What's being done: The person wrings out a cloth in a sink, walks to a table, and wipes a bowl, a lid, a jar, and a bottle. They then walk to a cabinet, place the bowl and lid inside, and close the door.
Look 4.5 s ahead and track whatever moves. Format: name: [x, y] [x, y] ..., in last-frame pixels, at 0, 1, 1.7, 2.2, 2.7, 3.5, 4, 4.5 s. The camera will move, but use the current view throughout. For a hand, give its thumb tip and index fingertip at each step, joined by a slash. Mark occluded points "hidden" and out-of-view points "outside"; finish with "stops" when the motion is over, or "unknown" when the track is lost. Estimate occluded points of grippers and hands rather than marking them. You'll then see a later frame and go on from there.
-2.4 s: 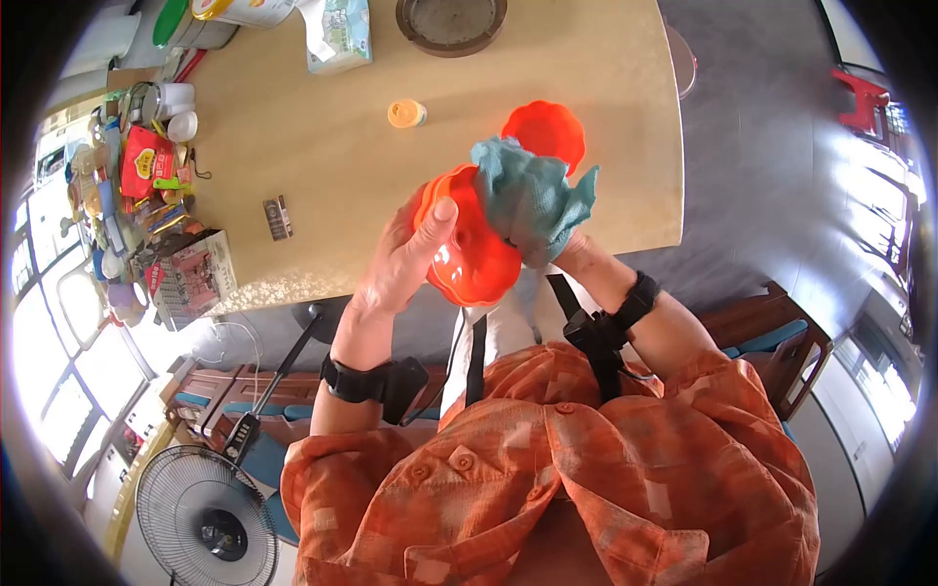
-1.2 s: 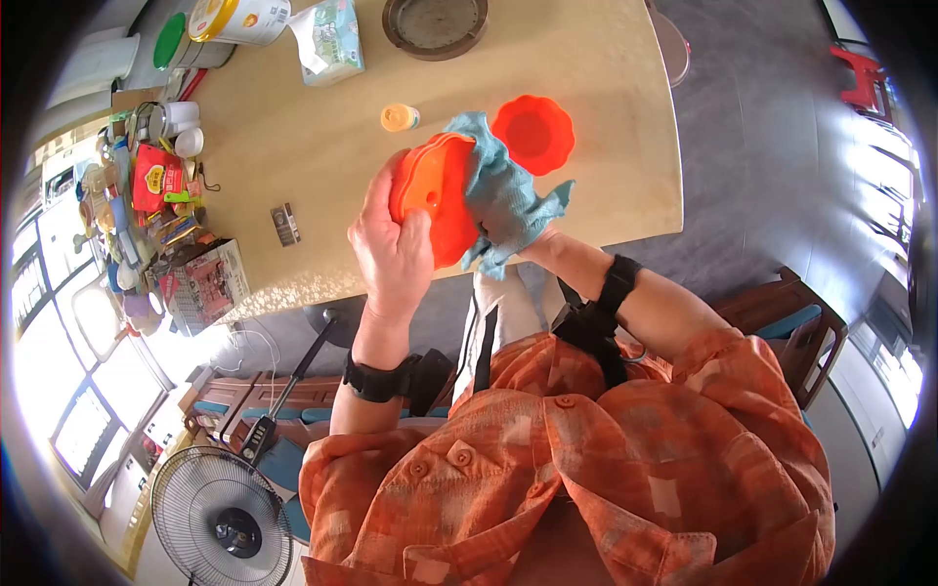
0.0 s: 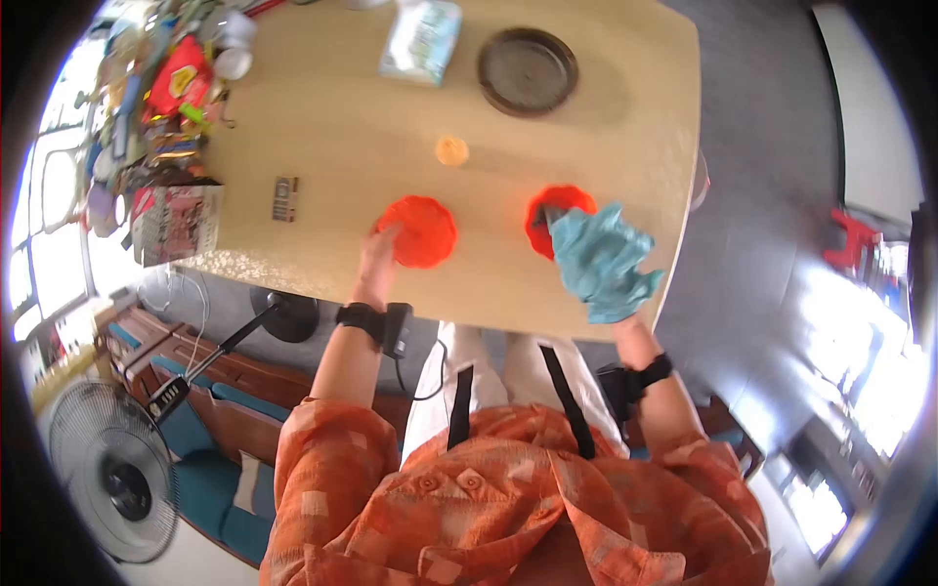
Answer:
orange scalloped bowl: [557, 218] [484, 234] [527, 269] [534, 235] [497, 254] [475, 235] [444, 223] [465, 221]
teal cloth: [602, 261] [545, 260] [549, 270] [562, 262] [539, 264] [534, 310] [615, 262] [550, 276]
left hand: [394, 220]/[396, 212] [438, 214]/[474, 204] [467, 245]/[513, 240] [451, 238]/[517, 230] [461, 234]/[514, 230] [451, 240]/[483, 212] [357, 206]/[427, 179] [467, 237]/[493, 198]
right hand: [601, 258]/[603, 242] [533, 262]/[533, 244] [513, 266]/[488, 249] [502, 263]/[477, 232] [485, 286]/[475, 262] [503, 333]/[475, 312] [556, 283]/[552, 262] [527, 240]/[507, 228]

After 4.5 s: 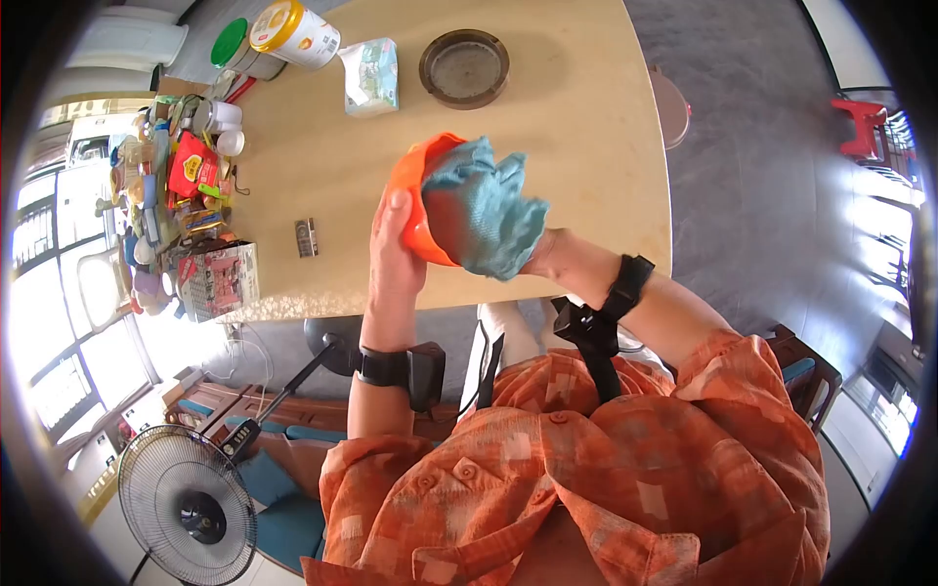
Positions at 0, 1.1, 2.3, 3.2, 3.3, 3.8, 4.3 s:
orange scalloped bowl: [429, 199] [468, 210] [463, 222] [443, 211] [423, 202] [454, 205] [464, 206]
teal cloth: [485, 209] [491, 263] [515, 203] [505, 215] [500, 248] [506, 166] [516, 206]
left hand: [396, 194]/[421, 166] [415, 199]/[458, 184] [464, 242]/[432, 162] [430, 219]/[416, 164] [412, 218]/[392, 159] [456, 209]/[431, 162] [471, 210]/[453, 173]
right hand: [451, 186]/[439, 185] [475, 281]/[449, 254] [458, 210]/[459, 198] [471, 217]/[470, 213] [488, 229]/[482, 227] [454, 213]/[455, 196] [452, 211]/[448, 207]

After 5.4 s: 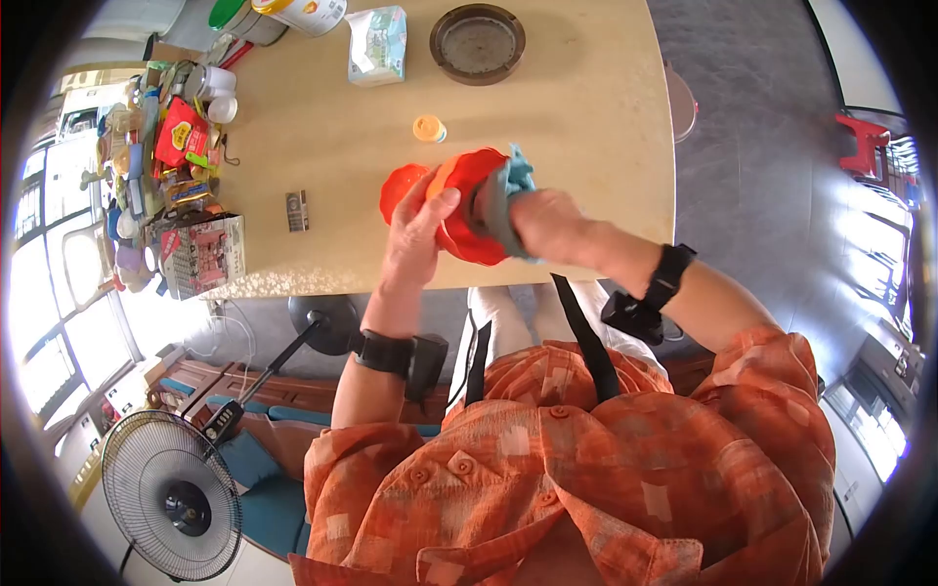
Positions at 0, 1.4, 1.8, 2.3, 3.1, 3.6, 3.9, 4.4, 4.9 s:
orange scalloped bowl: [469, 207] [469, 185] [487, 211] [478, 207] [519, 233] [497, 193] [469, 191] [446, 189] [485, 208]
teal cloth: [507, 198] [463, 238] [568, 252] [566, 244] [552, 180] [553, 231] [521, 246] [542, 204] [511, 248]
left hand: [454, 191]/[459, 166] [468, 193]/[441, 147] [457, 192]/[474, 180] [437, 181]/[464, 178] [485, 193]/[513, 196] [465, 200]/[499, 185] [479, 200]/[478, 173] [422, 195]/[446, 166] [491, 225]/[488, 174]
right hand: [508, 231]/[508, 224] [467, 226]/[460, 217] [555, 252]/[548, 244] [570, 216]/[556, 218] [549, 187]/[537, 169] [538, 196]/[538, 198] [516, 212]/[511, 213] [539, 200]/[535, 184] [468, 245]/[456, 223]

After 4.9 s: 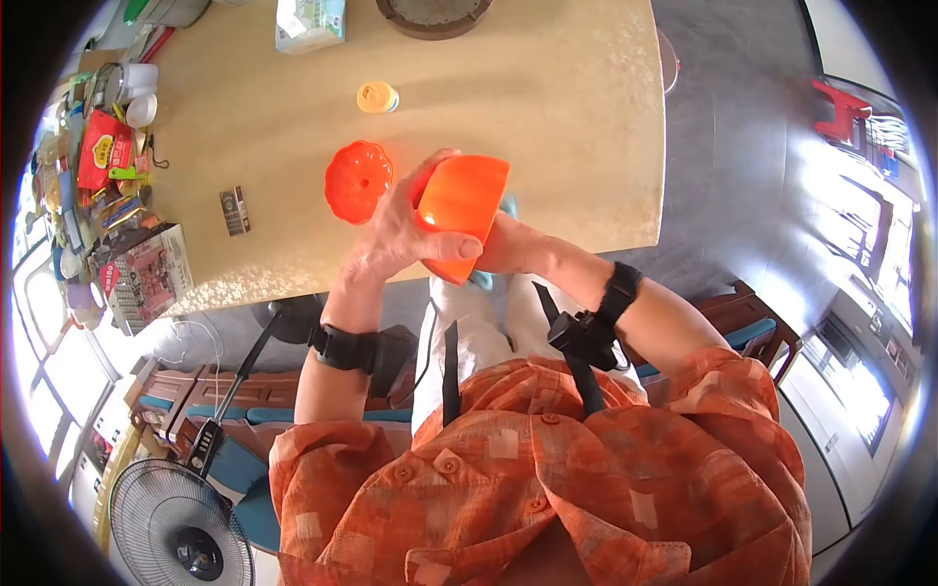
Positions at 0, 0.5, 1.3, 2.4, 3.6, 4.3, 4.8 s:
orange pumpkin-shaped lid: [359, 182] [359, 182] [359, 182] [359, 182] [441, 185] [466, 175] [466, 171]
orange scalloped bowl: [463, 214] [407, 176] [380, 169] [485, 212] [463, 158] stops
teal cloth: [492, 249] [535, 198] [531, 242] [545, 253] [564, 186] [579, 182] [579, 182]
left hand: [473, 239]/[460, 158] [360, 200]/[394, 130] [312, 195]/[359, 134] [433, 191]/[457, 183] [408, 201]/[408, 172] [442, 186]/[423, 167] [440, 176]/[421, 162]
right hand: [439, 249]/[420, 222] [522, 205]/[499, 182] [518, 241]/[496, 221] [524, 230]/[515, 242] [578, 170]/[581, 145] [503, 180]/[511, 167] [501, 168]/[515, 161]

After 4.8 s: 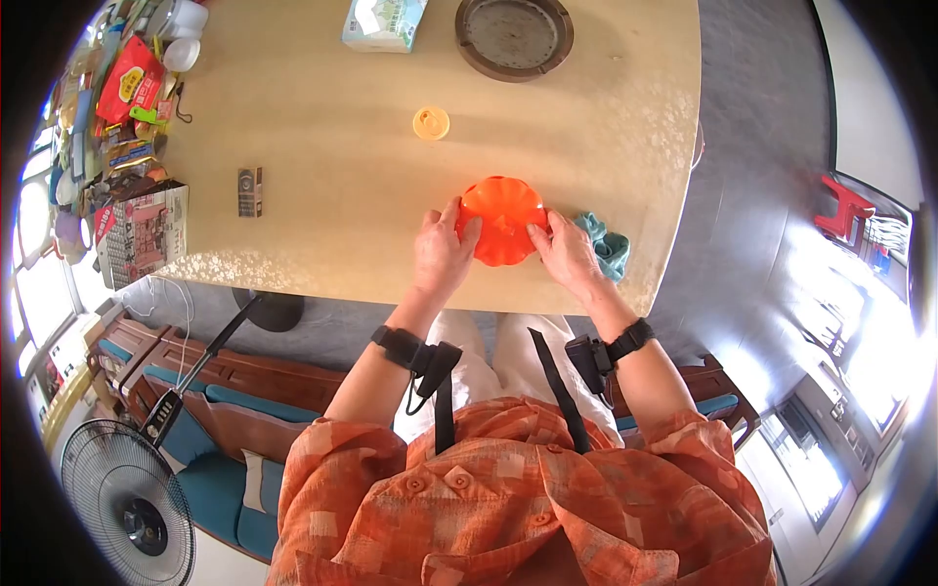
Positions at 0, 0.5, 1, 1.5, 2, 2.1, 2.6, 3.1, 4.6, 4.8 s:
orange pumpkin-shaped lid: [501, 221] [505, 224] [504, 216] [479, 218] [311, 208] [313, 207] [312, 209] [304, 203] stops
orange scalloped bowl: [501, 217] [501, 217] [502, 218] [476, 220] [314, 207] stops
teal cloth: [602, 246] [602, 246] [602, 246] [602, 246] [602, 246] [602, 246] [602, 246] [602, 246] [570, 246] [537, 152]
small jar with yellow lid: [431, 123] [431, 123] [431, 123] [431, 123] [431, 123] [431, 123] [431, 123] [431, 123] [430, 125] [406, 138]
left hand: [476, 221]/[457, 200] [486, 228]/[457, 196] [486, 215]/[455, 183] [455, 213]/[439, 186] [287, 217]/[293, 209] [285, 216]/[292, 209] [284, 216]/[290, 209] [276, 215]/[283, 205] [450, 136]/[413, 109] [427, 145]/[396, 125]
right hand: [533, 226]/[545, 220] [531, 234]/[545, 236] [521, 233]/[536, 236] [503, 241]/[513, 234] [608, 84]/[608, 78] [621, 71]/[622, 61] [620, 63]/[622, 60] [564, 39]/[565, 38] [585, 232]/[587, 210] [538, 142]/[546, 116]

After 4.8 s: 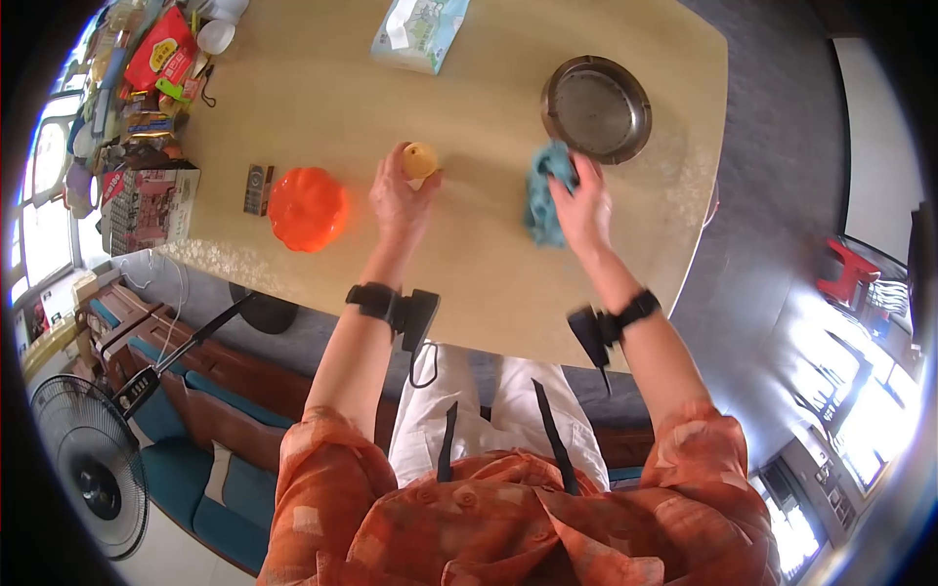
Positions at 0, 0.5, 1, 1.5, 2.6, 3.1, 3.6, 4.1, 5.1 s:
teal cloth: [550, 193] [513, 260] [523, 239] [609, 282] [574, 274] [493, 400] [570, 378] [454, 343] [338, 288]
small jar with yellow lid: [419, 161] [390, 186] [429, 184] stops
round brown ashtray: [596, 111] [596, 111] [596, 111] [596, 111] [410, 400] [437, 394] [526, 286] [526, 270] [526, 270]
left hand: [439, 172]/[410, 147] [405, 192]/[382, 170] [431, 197]/[410, 168] [563, 147]/[531, 131] [378, 404]/[371, 382] [398, 394]/[394, 371] [485, 296]/[476, 278] [261, 219]/[245, 203] [198, 114]/[188, 97]
right hand: [552, 184]/[563, 158] [490, 299]/[477, 291] [556, 246]/[542, 238] [626, 281]/[623, 268] [575, 295]/[575, 272] [515, 404]/[504, 389] [584, 387]/[580, 363] [467, 354]/[460, 330] [343, 301]/[344, 277]

